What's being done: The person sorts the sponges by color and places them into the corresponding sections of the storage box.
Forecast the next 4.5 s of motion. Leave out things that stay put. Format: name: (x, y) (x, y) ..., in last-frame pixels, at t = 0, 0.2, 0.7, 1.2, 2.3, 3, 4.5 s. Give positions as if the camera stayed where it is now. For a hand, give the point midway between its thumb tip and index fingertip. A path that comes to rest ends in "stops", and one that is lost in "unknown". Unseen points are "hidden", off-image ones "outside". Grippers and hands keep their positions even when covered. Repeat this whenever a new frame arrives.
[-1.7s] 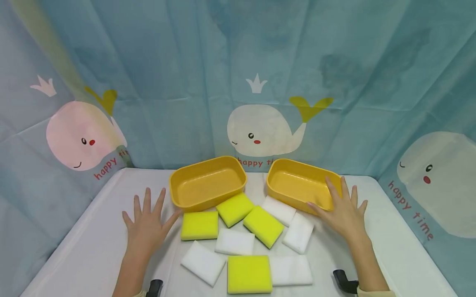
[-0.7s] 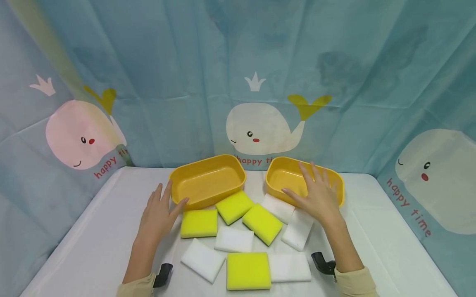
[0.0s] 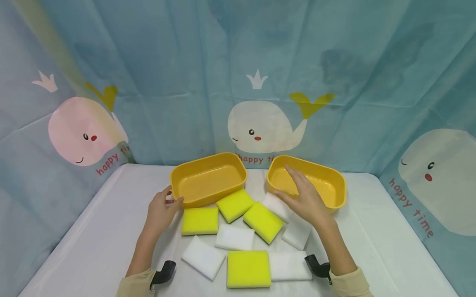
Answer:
right hand: (277, 179) (275, 182) (266, 192) (258, 202) (255, 221) (257, 219) (258, 213)

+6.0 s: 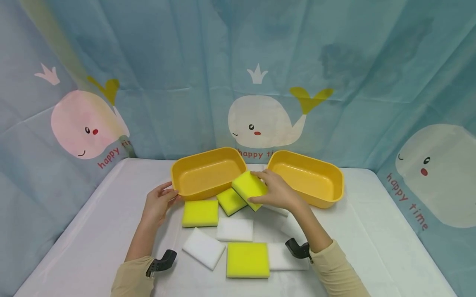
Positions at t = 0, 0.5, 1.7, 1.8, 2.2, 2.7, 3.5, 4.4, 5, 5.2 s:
yellow sponge: (251, 190) (248, 179) (238, 165) (236, 164) (231, 163) (225, 161) (225, 172) stops
right hand: (245, 187) (244, 177) (231, 162) (230, 161) (225, 158) (219, 157) (221, 159) (228, 164) (230, 180) (230, 187)

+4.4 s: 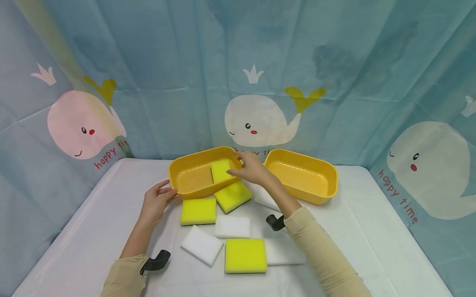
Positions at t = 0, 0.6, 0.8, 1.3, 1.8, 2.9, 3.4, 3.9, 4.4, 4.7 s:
yellow sponge: (245, 256) (245, 256) (245, 256) (245, 256) (245, 256) (246, 257) (243, 254) (240, 249) (233, 242) (228, 235)
right hand: (225, 163) (228, 178) (228, 185) (230, 205) (229, 230) (233, 260) (231, 257) (228, 251) (221, 242) (217, 235)

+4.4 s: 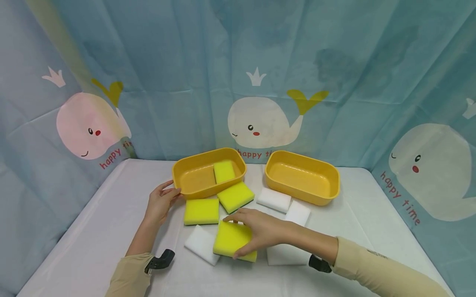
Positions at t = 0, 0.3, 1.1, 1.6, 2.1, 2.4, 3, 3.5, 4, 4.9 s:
yellow sponge: (236, 241) (231, 235) (217, 217) (212, 199) (208, 186) (206, 180) (203, 174) (201, 170) (199, 171) (194, 179)
right hand: (224, 241) (220, 234) (208, 214) (204, 195) (200, 180) (198, 174) (196, 167) (194, 163) (192, 164) (190, 163)

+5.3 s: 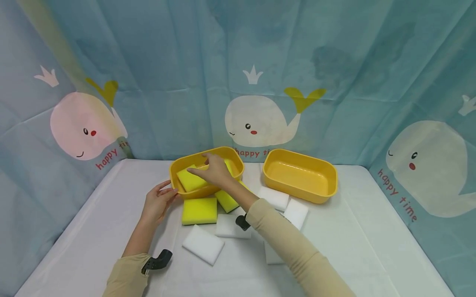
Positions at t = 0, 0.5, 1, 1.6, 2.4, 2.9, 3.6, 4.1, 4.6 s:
right hand: (190, 162) (193, 166) (200, 170) (208, 175) (222, 184) (228, 189) (229, 192) (230, 197) (233, 198)

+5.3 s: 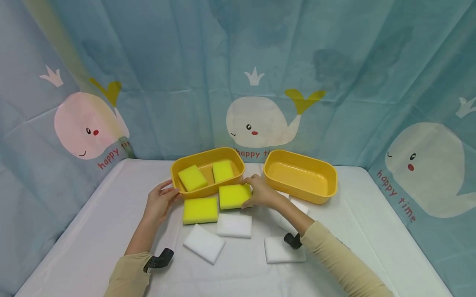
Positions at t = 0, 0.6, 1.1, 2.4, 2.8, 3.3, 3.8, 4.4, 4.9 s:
yellow sponge: (236, 196) (237, 193) (238, 189) (234, 179) (232, 177) (230, 172) (228, 167) (226, 164) (225, 162)
right hand: (236, 197) (238, 195) (239, 191) (237, 180) (235, 178) (233, 174) (231, 169) (228, 165) (227, 163)

